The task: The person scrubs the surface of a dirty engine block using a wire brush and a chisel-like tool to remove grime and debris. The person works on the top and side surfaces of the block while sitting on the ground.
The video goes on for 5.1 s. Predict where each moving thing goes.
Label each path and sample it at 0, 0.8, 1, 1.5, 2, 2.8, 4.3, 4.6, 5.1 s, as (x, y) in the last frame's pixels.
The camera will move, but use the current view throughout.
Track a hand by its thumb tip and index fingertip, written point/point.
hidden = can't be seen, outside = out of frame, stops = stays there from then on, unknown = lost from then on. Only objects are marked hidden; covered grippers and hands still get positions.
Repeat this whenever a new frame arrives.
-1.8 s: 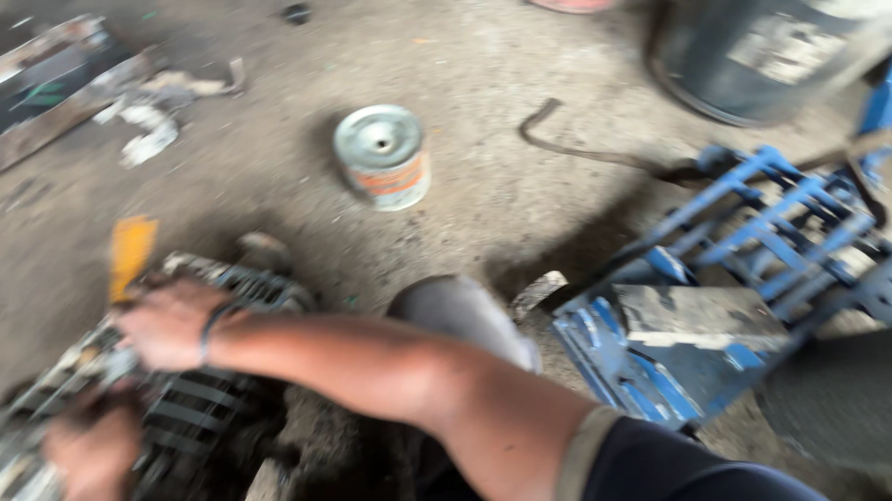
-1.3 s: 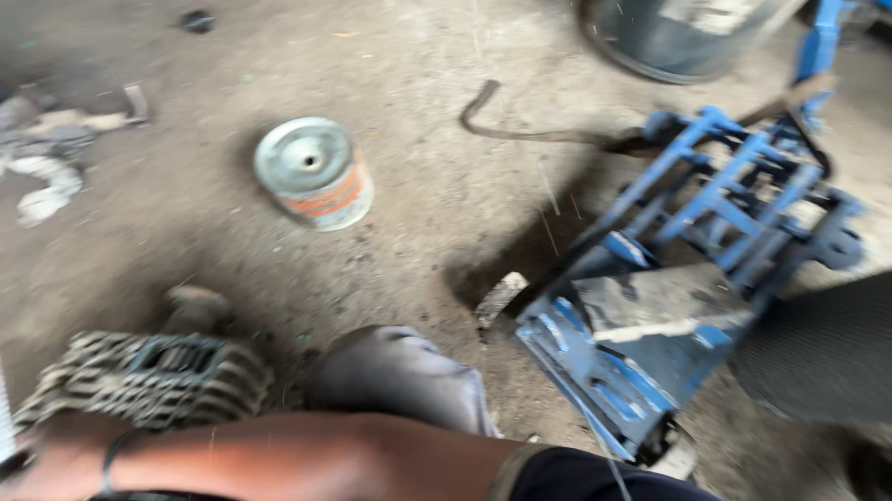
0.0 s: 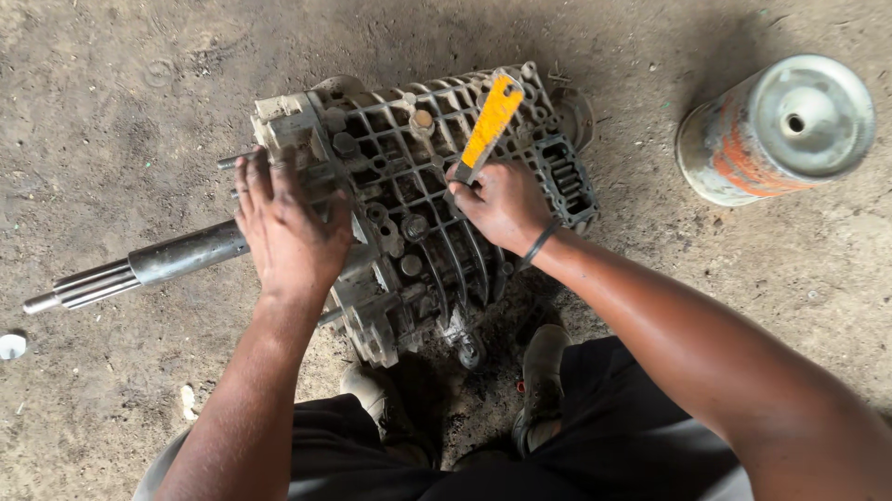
yellow metal scraper blade: (485, 132) (494, 162) (496, 161) (499, 142) (484, 156) (494, 179) (498, 149) (498, 142) (489, 148)
left hand: (330, 194)/(279, 141) (312, 178)/(252, 147) (310, 177)/(251, 146) (309, 172)/(252, 143) (310, 173)/(253, 144) (309, 174)/(249, 148) stops
right hand: (455, 183)/(455, 176) (438, 175)/(432, 177) (447, 184)/(442, 184) (452, 179)/(447, 180) (439, 167)/(434, 170) (438, 197)/(449, 192) (434, 179)/(447, 184) (439, 180)/(461, 189) (429, 174)/(453, 179)

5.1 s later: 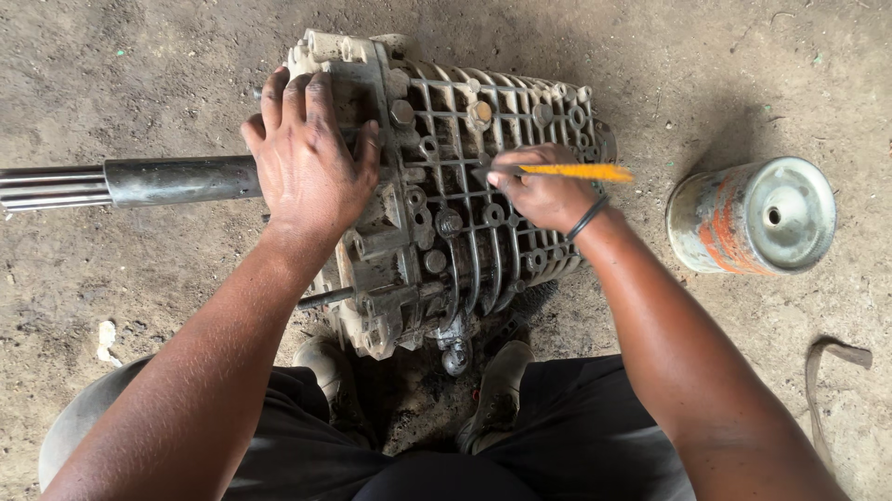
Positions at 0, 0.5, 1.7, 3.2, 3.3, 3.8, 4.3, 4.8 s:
yellow metal scraper blade: (556, 170) (561, 163) (557, 172) (567, 154) (559, 157) (566, 154) (574, 128) (584, 127)
right hand: (487, 172)/(503, 183) (492, 186)/(498, 181) (490, 174)/(492, 174) (493, 167)/(497, 177) (486, 165)/(497, 179) (491, 164)/(503, 174) (484, 164)/(487, 174) (483, 162)/(487, 176)

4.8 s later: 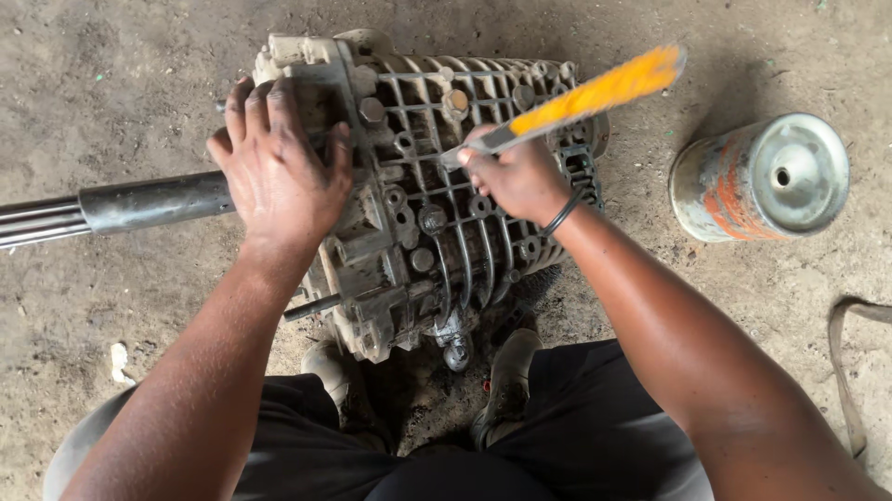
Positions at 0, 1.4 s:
yellow metal scraper blade: (564, 109) (517, 163)
right hand: (465, 154)/(471, 168) (443, 177)/(449, 182)

